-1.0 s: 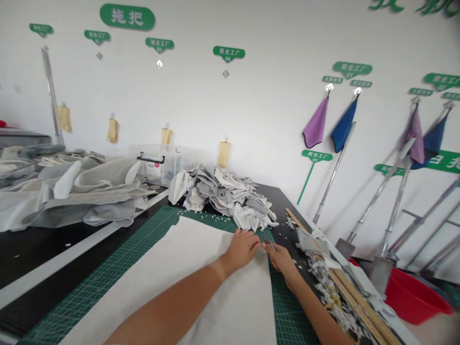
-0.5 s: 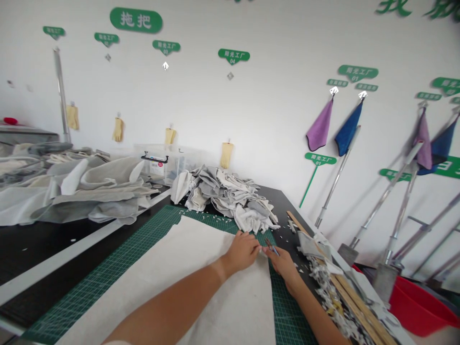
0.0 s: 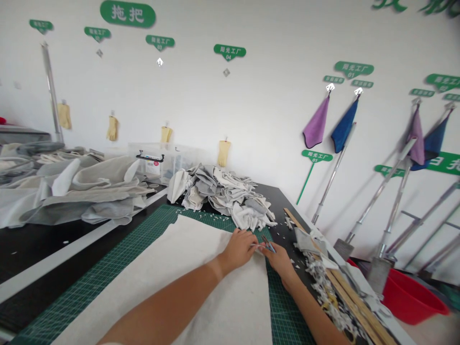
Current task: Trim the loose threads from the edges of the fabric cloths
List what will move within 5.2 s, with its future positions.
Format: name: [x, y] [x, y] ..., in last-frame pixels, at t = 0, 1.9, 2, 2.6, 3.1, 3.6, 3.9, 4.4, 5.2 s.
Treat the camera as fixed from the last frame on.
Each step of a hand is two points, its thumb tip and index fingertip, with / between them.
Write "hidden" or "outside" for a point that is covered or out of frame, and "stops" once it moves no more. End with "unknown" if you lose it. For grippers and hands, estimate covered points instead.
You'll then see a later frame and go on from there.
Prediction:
white fabric cloth: [188, 284] [185, 303] stops
small blue thread snips: [270, 245] [260, 243] stops

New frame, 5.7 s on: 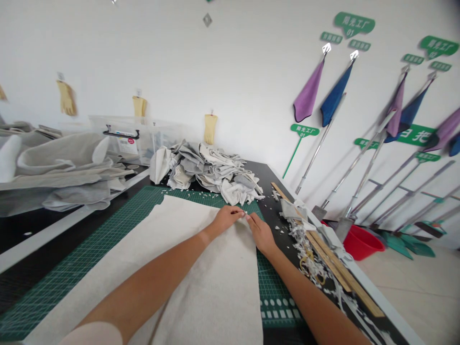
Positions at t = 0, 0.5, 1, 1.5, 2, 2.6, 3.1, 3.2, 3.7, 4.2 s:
white fabric cloth: [178, 274] [179, 272] [179, 270] [179, 270] [180, 269] [184, 263] [187, 257] [188, 255] [192, 256] [168, 247]
small blue thread snips: [247, 216] [247, 216] [247, 216] [247, 215] [250, 215] [248, 222] [246, 226] [244, 230] [233, 245] [220, 274]
left hand: [244, 214]/[245, 216] [244, 214]/[245, 216] [244, 214]/[245, 216] [244, 214]/[245, 216] [245, 211]/[246, 213] [241, 199]/[241, 198] [234, 179]/[235, 180] [231, 170]/[233, 170] [210, 128]/[213, 127] [166, 90]/[169, 88]
right hand: [249, 217]/[250, 225] [249, 217]/[251, 225] [249, 217]/[251, 225] [250, 216]/[252, 226] [247, 217]/[250, 223] [242, 227]/[248, 233] [240, 233]/[249, 237] [238, 238]/[249, 241] [228, 237]/[239, 251] [218, 312]/[233, 290]

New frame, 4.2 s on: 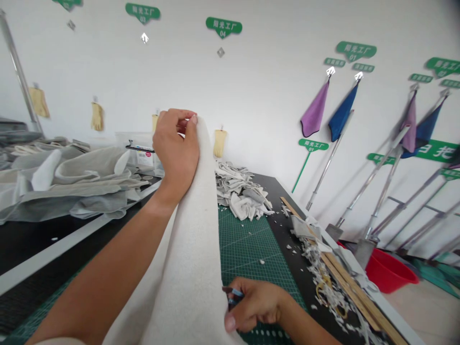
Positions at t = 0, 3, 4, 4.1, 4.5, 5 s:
white fabric cloth: [188, 261] [195, 288] [183, 283] stops
small blue thread snips: [233, 294] [274, 226] [268, 224] [267, 223] [271, 224] [267, 226]
left hand: [193, 119]/[195, 117] [189, 203]/[191, 200] [257, 227]/[259, 227] [257, 227]/[258, 228] [255, 228]/[257, 230] [254, 231]/[255, 234]
right hand: [233, 337]/[246, 313] [267, 231]/[271, 234] [262, 230]/[272, 236] [262, 231]/[270, 234] [266, 229]/[266, 231] [262, 233]/[262, 232]

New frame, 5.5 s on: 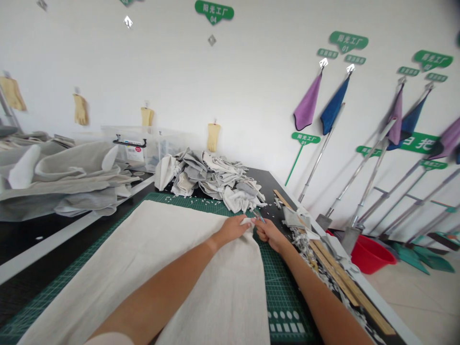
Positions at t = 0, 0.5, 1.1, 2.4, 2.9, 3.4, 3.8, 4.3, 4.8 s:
left hand: [250, 224]/[248, 224] [246, 219]/[247, 221] [248, 222]/[248, 224] [250, 222]/[251, 219] [251, 219]/[249, 225] [249, 220]/[249, 222] [249, 219]/[247, 220] [248, 214]/[246, 220] [247, 214]/[246, 220]

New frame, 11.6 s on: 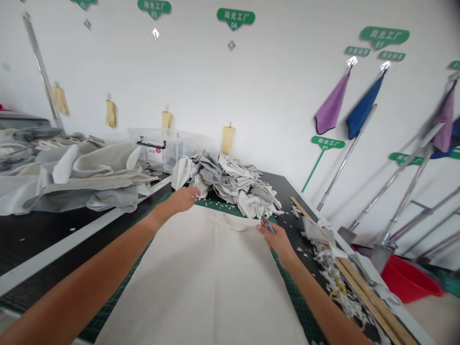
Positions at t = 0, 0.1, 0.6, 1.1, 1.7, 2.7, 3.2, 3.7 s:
white fabric cloth: [210, 276] [210, 279] [212, 289] stops
small blue thread snips: [267, 225] [265, 227] [264, 235] stops
left hand: [199, 199]/[202, 197] [222, 206]/[227, 206] [254, 231]/[256, 231] [255, 232]/[254, 231] [253, 231]/[253, 230] [253, 233]/[256, 233] [250, 232]/[257, 228] [254, 232]/[254, 233]
right hand: [258, 225]/[260, 228] [256, 228]/[257, 229] [257, 233]/[258, 239] [259, 233]/[260, 239] [257, 233]/[257, 232] [260, 232]/[259, 235] stops

